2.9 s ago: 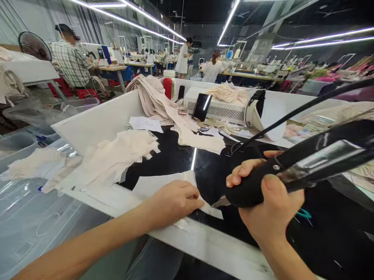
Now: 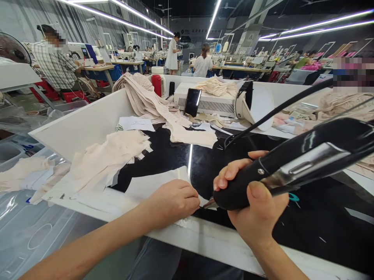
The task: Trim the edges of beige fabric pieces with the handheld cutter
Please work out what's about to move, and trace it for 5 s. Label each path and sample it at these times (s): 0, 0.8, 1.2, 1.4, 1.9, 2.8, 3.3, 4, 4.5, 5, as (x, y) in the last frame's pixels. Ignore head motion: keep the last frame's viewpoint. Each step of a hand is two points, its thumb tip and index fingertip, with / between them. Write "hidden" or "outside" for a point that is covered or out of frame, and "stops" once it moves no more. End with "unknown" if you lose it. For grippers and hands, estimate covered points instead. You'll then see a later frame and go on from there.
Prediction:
black handheld electric cutter: (295, 163) (294, 162) (294, 162) (294, 162) (297, 160) (310, 164) (305, 164) (276, 128) (265, 128) (245, 135)
beige fabric piece: (168, 189) (168, 188) (168, 188) (168, 188) (167, 188) (168, 188) (168, 188) (184, 192) (176, 204) (172, 205)
left hand: (198, 201)/(193, 207) (202, 201)/(197, 206) (197, 200)/(196, 205) (199, 203)/(197, 203) (196, 202)/(197, 203) (196, 201)/(195, 206) (199, 204)/(198, 206) (180, 202)/(181, 210) (196, 195)/(206, 181) (189, 199)/(198, 183)
right hand: (245, 174)/(251, 158) (240, 172)/(247, 157) (241, 174)/(246, 157) (242, 174)/(247, 157) (245, 170)/(251, 155) (254, 170)/(262, 157) (250, 168)/(260, 157) (243, 133)/(255, 127) (230, 138)/(241, 137) (219, 143)/(226, 139)

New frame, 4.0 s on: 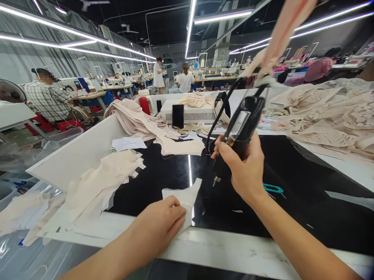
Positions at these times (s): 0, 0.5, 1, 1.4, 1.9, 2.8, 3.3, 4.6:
black handheld electric cutter: (238, 134) (230, 134) (218, 142) (221, 145) (225, 146) (226, 146) (225, 150) (226, 145)
beige fabric piece: (181, 204) (174, 218) (172, 219) (172, 221) (172, 221) (173, 220) (173, 222) (170, 207)
left hand: (178, 215)/(180, 223) (193, 205)/(200, 189) (188, 210)/(194, 193) (188, 212)/(196, 194) (189, 210)/(197, 195) (189, 211)/(196, 195) (188, 213)/(198, 192) (156, 202)/(174, 211)
right hand: (214, 141)/(225, 134) (205, 147)/(216, 144) (197, 152)/(205, 148) (198, 153)/(207, 152) (201, 155)/(208, 152) (202, 153)/(210, 153) (201, 160)/(206, 155) (198, 156)/(214, 145)

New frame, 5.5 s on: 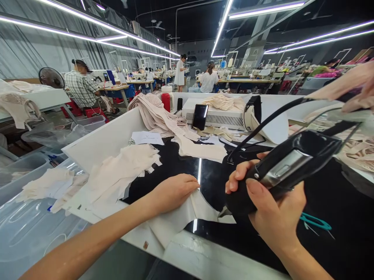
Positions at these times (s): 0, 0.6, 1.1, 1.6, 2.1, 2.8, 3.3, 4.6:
black handheld electric cutter: (283, 170) (297, 178) (294, 170) (243, 144) (240, 145) (248, 151) (270, 155) (270, 161)
beige fabric piece: (182, 212) (183, 216) (183, 218) (183, 219) (182, 219) (181, 219) (185, 219) (186, 219)
left hand: (192, 188)/(199, 190) (189, 194)/(196, 194) (188, 195)/(196, 198) (190, 197)/(197, 200) unknown
right hand: (243, 176)/(259, 163) (250, 181)/(267, 168) (246, 172)/(266, 160) (214, 146)/(231, 143) (211, 148)/(228, 146) (218, 152)/(234, 150) (234, 155)/(252, 153) (231, 162)/(251, 160)

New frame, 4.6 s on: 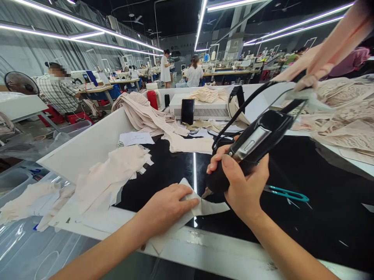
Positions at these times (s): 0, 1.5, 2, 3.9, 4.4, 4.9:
black handheld electric cutter: (251, 148) (274, 152) (259, 150) (345, 135) stops
beige fabric piece: (182, 214) (177, 202) (177, 202) (188, 230) (186, 241) (187, 241)
teal thread snips: (285, 194) (285, 194) (285, 194) hidden hidden (210, 220)
left hand: (185, 201)/(196, 202) (199, 213)/(210, 211) (203, 213)/(211, 210) (209, 201)/(195, 200) (214, 213)/(199, 210) (213, 213)/(198, 211)
right hand: (216, 153)/(235, 149) (232, 156)/(248, 155) (222, 153)/(241, 153) unknown

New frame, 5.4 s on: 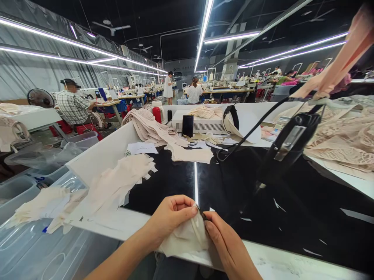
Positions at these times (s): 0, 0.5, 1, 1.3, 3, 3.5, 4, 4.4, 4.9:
beige fabric piece: (188, 235) (189, 235) (192, 239) (197, 244) (181, 219) (189, 163) (191, 154) (191, 156) (187, 154)
teal thread snips: (204, 217) (204, 217) (210, 223) (234, 222) (276, 210) stops
left hand: (209, 213)/(196, 214) (212, 217)/(197, 215) (216, 215)/(201, 219) (221, 231)/(203, 231) (186, 196)/(188, 205) (181, 145)/(174, 156) unknown
right hand: (206, 219)/(195, 222) (206, 218)/(194, 223) (208, 223)/(197, 230) (232, 225)/(220, 223) (178, 189)/(181, 201) (188, 158)/(190, 161) (202, 152)/(204, 151) (203, 152)/(206, 147) (194, 158)/(189, 159)

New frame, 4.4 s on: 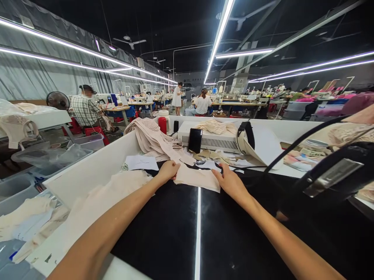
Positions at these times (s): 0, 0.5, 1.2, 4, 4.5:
beige fabric piece: hidden hidden hidden (178, 273) (173, 244)
left hand: (183, 167)/(179, 165) (191, 174)/(190, 168) (174, 175)/(176, 172) (154, 279)/(159, 275) (164, 227)/(171, 227)
right hand: (210, 171)/(214, 166) (200, 179)/(194, 179) (203, 189)/(200, 180) (198, 234)/(203, 239) (194, 213)/(195, 219)

